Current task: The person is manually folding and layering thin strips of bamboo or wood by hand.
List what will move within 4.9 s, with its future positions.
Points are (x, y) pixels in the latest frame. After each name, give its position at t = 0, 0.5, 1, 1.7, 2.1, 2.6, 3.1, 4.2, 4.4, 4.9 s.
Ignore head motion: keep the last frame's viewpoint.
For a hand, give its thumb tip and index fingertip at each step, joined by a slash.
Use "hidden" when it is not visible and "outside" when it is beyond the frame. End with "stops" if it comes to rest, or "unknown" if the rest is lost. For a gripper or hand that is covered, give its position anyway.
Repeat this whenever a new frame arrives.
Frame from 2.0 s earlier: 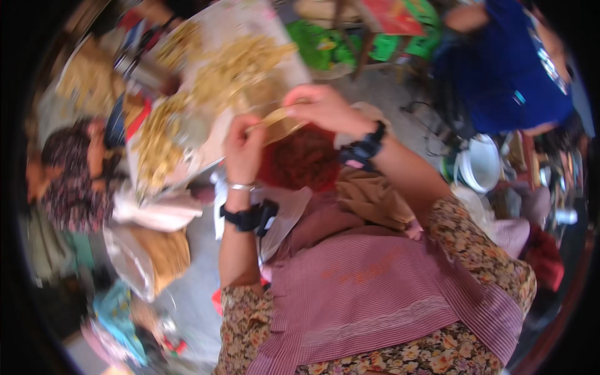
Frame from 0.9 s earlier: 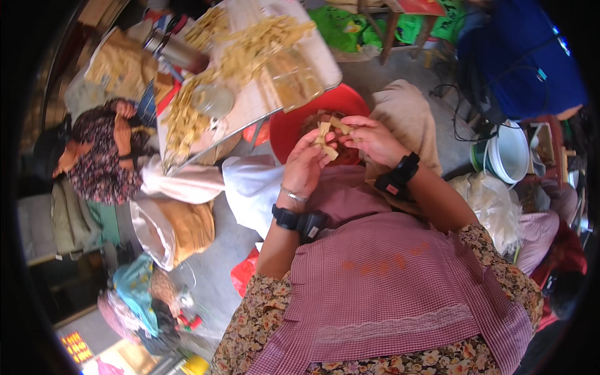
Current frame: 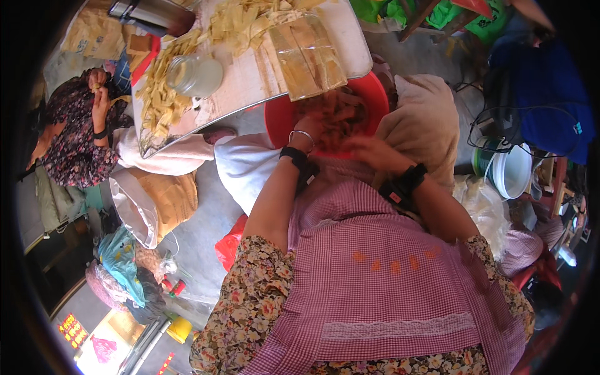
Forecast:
long pale yellow strip: hidden hidden (307, 127) (363, 132) (449, 176) (321, 164) (301, 118) (331, 159) (346, 152) (356, 133)
left hand: (323, 127)/(320, 125) (326, 138)/(333, 126) (292, 142)/(297, 131) (263, 200)/(251, 188) (281, 150)/(281, 135) (312, 146)/(308, 133) (226, 138)/(228, 128) (303, 154)/(305, 134) (313, 157)/(318, 137) (330, 149)/(338, 140)
right hand: (354, 154)/(344, 144) (349, 183)/(339, 180) (354, 152)/(349, 154) (478, 115)/(428, 106) unknown

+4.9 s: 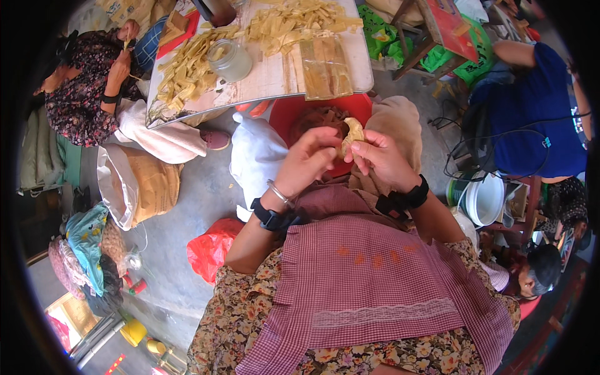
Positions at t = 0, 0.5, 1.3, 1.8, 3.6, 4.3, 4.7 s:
long pale yellow strip: (352, 134) (353, 152) (345, 154) (355, 153) (349, 164) (335, 75) (355, 79)
left hand: (330, 144)/(336, 140) (343, 166)/(347, 154) (342, 162)/(339, 150) (349, 156)/(350, 146) (340, 159)/(336, 163) (314, 82)/(318, 76) (303, 97)/(306, 83)
right hand: (354, 146)/(347, 147) (360, 137)/(351, 142) (351, 159)/(345, 146) (359, 154)/(349, 150) (359, 162)/(358, 166) (353, 80)/(350, 71) (365, 83)/(359, 78)

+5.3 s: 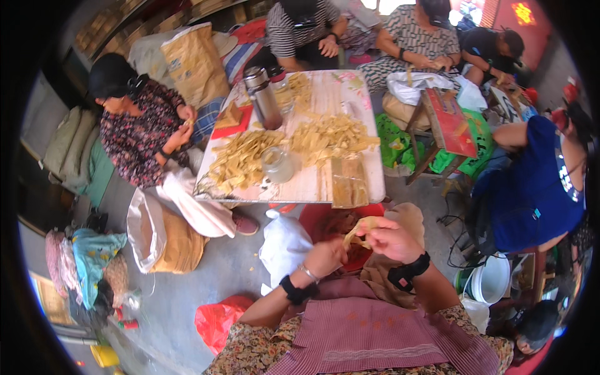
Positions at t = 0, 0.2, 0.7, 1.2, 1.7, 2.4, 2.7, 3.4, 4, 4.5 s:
long pale yellow strip: (360, 230) (355, 249) (361, 249) (357, 254) (363, 239) (361, 245) (364, 246) (357, 253) (355, 249) (357, 183)
left hand: (341, 248)/(346, 247) (350, 251)/(354, 259) (355, 257)/(354, 250) (356, 254)/(353, 249) (357, 248)/(358, 239) (343, 244)/(340, 250) (348, 250)/(345, 257) (345, 248)/(346, 254) (345, 248)/(339, 249) (339, 188)/(341, 183)
right hand: (371, 234)/(361, 230) (354, 250)/(346, 243) (364, 245)/(358, 249) (359, 257)/(356, 251) (368, 243)/(358, 241) (377, 242)/(372, 244) (379, 240)/(373, 242) (371, 247)/(367, 248) (370, 247)/(365, 244) (367, 187)/(367, 181)

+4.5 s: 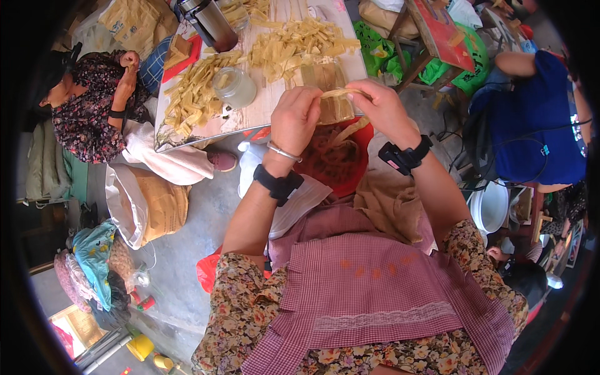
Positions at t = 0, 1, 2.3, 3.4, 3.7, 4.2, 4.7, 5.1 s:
long pale yellow strip: (337, 93) (350, 128) (350, 154) (355, 163) (357, 180) (350, 168) (346, 175) (342, 171)
left hand: (315, 101)/(318, 94) (296, 141)/(308, 129) (331, 181)/(341, 153) (343, 176)/(344, 166) (348, 180)/(353, 172) (345, 173)/(341, 166) (342, 179)/(349, 166) (343, 181)/(339, 173)
right hand: (352, 97)/(350, 89) (384, 153)/(366, 155) (352, 163)/(339, 178) (358, 157)/(353, 157) (359, 164)/(350, 157) (355, 172)/(348, 165) (351, 181)/(341, 179) (343, 178)/(334, 181)

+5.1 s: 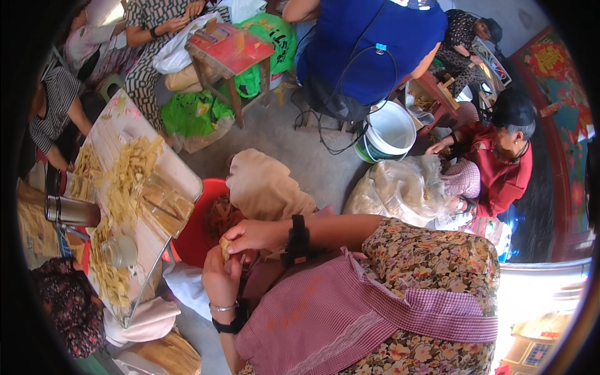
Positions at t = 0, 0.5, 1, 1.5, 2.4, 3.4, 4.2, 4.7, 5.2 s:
long pale yellow strip: (226, 247) (219, 252) (219, 260) (218, 258) (231, 256) (225, 210) (200, 250) (167, 199) (198, 206)
left hand: (233, 252)/(225, 250) (212, 258)/(216, 264) (212, 265)/(218, 269) (202, 271)/(209, 269) (203, 262)/(218, 261) (184, 269)/(187, 272) (190, 263)/(186, 263) (163, 220)/(158, 210) (172, 239)/(175, 232)
right hand: (230, 251)/(228, 257) (230, 250)/(228, 253) (229, 256)/(230, 258) (233, 249)/(232, 251) (242, 243)/(242, 244) (228, 201)/(227, 200) (207, 232)/(205, 230) (176, 190)/(172, 187) (205, 204)/(202, 206)

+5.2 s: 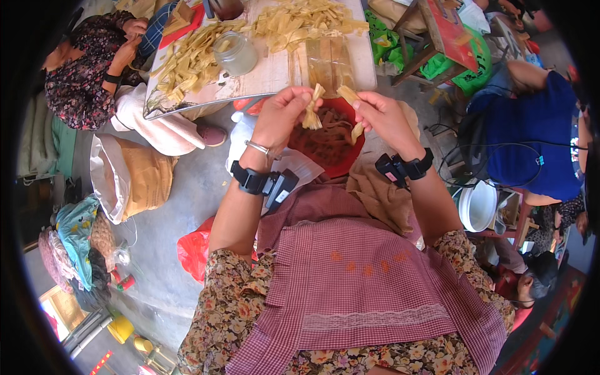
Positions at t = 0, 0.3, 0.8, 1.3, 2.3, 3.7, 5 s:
long pale yellow strip: (352, 99) (336, 131) (350, 130) (346, 150) (346, 153) (347, 161) (323, 164)
left hand: (307, 95)/(313, 94) (319, 133)/(330, 115) (329, 153)/(334, 149) (337, 157)/(343, 147) (342, 155)/(338, 146) (336, 148)/(343, 150) (314, 173)/(307, 166)
right hand: (360, 105)/(352, 103) (351, 138)/(337, 132) (368, 143)/(353, 132) (350, 152)/(339, 151) (351, 155)/(347, 149) (356, 154)/(344, 141) (336, 170)/(326, 163)

